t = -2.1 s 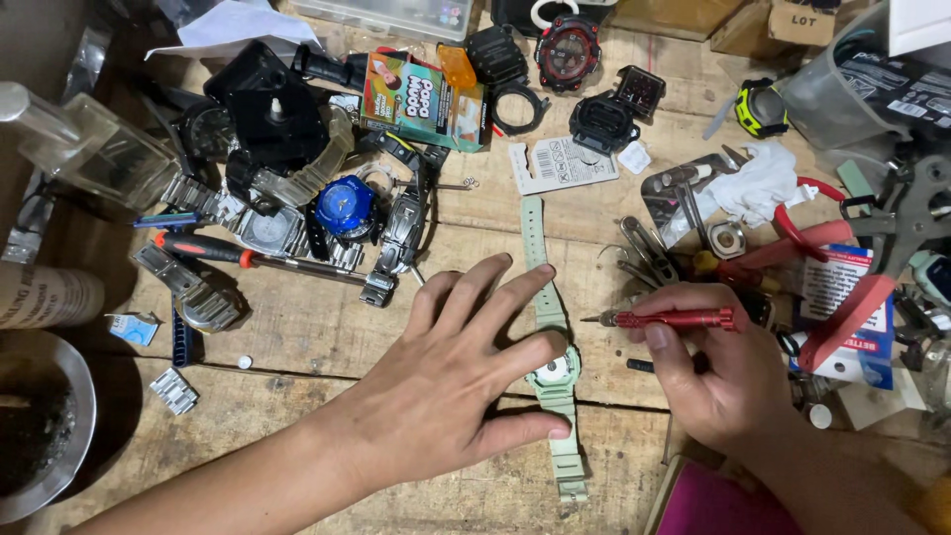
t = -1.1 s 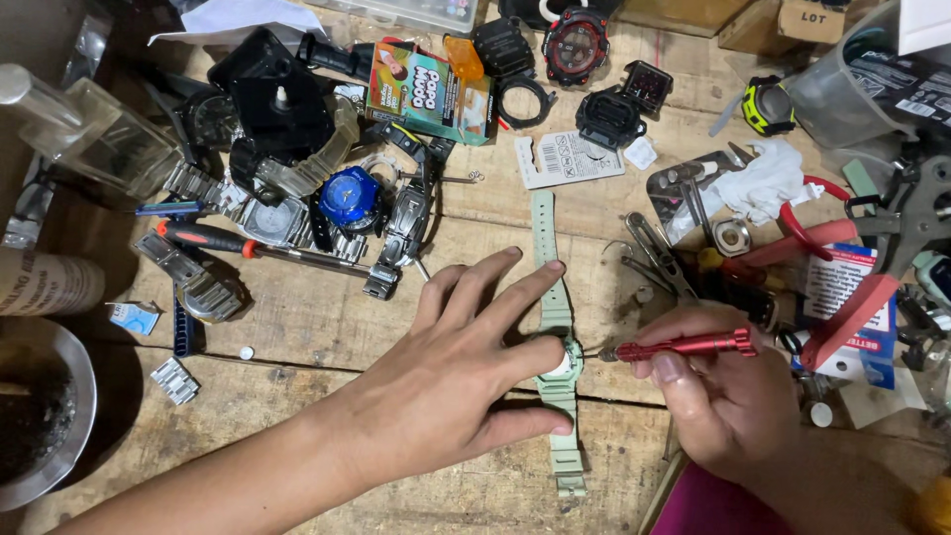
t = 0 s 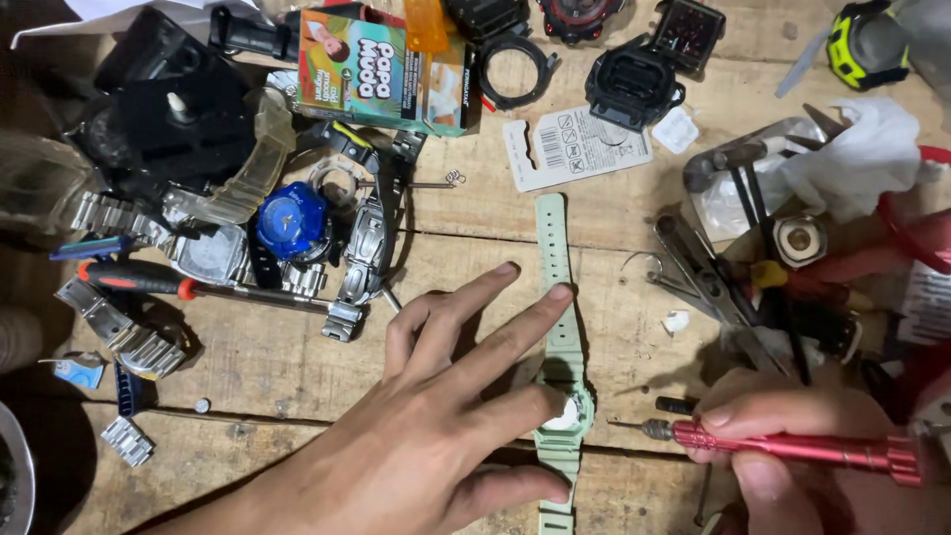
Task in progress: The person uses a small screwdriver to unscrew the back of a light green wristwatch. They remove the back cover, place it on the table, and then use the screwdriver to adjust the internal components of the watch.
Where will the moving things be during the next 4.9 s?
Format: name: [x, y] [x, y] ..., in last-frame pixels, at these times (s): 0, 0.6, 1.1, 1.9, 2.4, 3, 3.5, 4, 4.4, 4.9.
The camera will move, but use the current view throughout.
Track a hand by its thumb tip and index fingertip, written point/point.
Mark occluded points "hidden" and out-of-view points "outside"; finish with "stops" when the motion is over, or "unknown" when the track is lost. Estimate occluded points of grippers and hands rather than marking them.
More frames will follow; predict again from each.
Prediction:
red precision screwdriver: [773, 444] [762, 454] [765, 469] [759, 452] [753, 437] [755, 424] [749, 408] [752, 401] [751, 377] [736, 450]
left hand: [563, 494]/[545, 425] [570, 490]/[554, 420] [565, 492]/[529, 437] [563, 493]/[548, 414] [574, 436]/[545, 409] [559, 418]/[545, 399] [561, 455]/[550, 394] [560, 453]/[549, 406] stops
right hand: [754, 442]/[718, 422] [754, 436]/[704, 415] [755, 439]/[714, 408] [749, 450]/[702, 414] [763, 445]/[713, 417] [745, 442]/[704, 413] [717, 405]/[700, 381] [733, 401]/[720, 368] [724, 380]/[709, 357] [704, 441]/[680, 418]

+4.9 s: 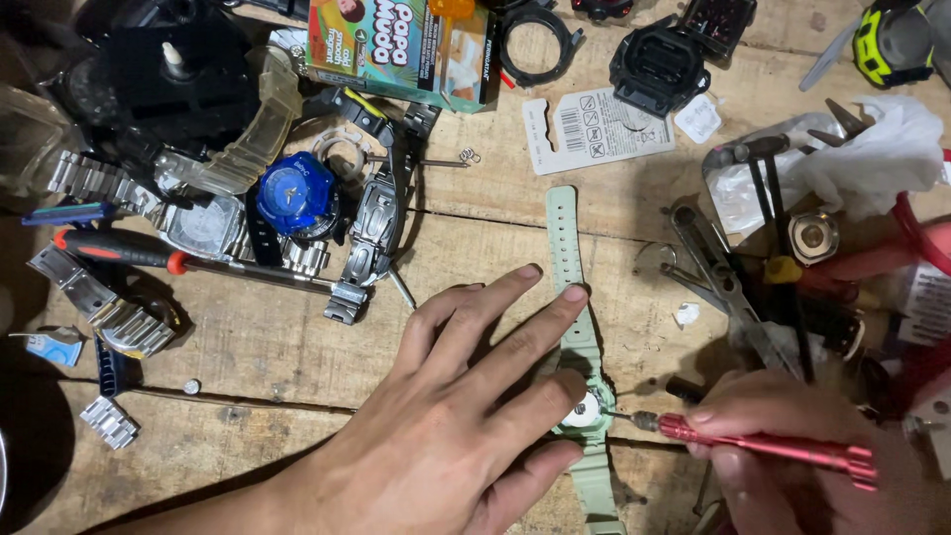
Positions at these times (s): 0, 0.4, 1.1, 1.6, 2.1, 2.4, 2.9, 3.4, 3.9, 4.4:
red precision screwdriver: [750, 441] [742, 440] [733, 388] [733, 379] [741, 388] [744, 390] [744, 403] [756, 411] [776, 373] [766, 367]
left hand: [579, 444]/[569, 393] [579, 443]/[562, 402] [579, 449]/[559, 410] [579, 458]/[564, 405] [578, 453]/[569, 398] [579, 449]/[567, 401] [578, 454]/[566, 410] [578, 454]/[560, 434] [581, 453]/[543, 444] [593, 483]/[555, 439]
right hand: [718, 432]/[693, 408] [706, 430]/[681, 412] [723, 388]/[700, 381] [732, 379]/[695, 369] [730, 386]/[699, 378] [733, 391]/[705, 382] [728, 402]/[708, 388] [724, 409]/[702, 393] [773, 369]/[755, 345] [757, 367]/[740, 343]

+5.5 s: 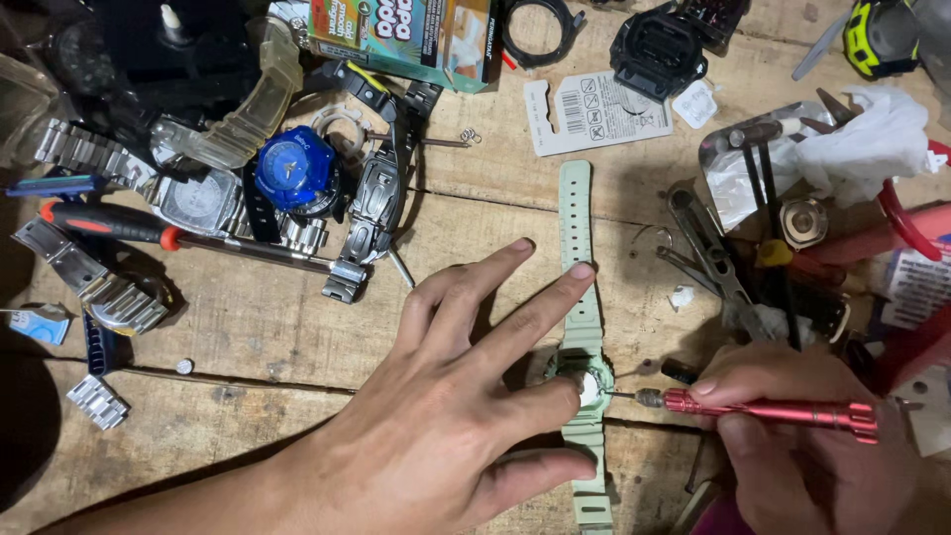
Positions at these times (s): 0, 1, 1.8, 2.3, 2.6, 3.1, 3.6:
red precision screwdriver: [750, 407] [743, 400] [744, 408] [734, 425] [726, 429] [690, 425] [654, 421]
light green wristwatch: [581, 385] [581, 386] [580, 385] [579, 390] [578, 399] [567, 403] [572, 412]
left hand: [591, 477]/[547, 427] [591, 475]/[550, 426] [591, 475]/[548, 424] [587, 481]/[557, 422] [581, 489]/[549, 420] [572, 492]/[574, 397] [574, 500]/[541, 427]
right hand: [733, 411]/[707, 384] [726, 403]/[701, 377] [724, 405]/[700, 387] [691, 401]/[693, 370] [636, 419]/[726, 451] [594, 456]/[613, 392] [633, 433]/[701, 452]

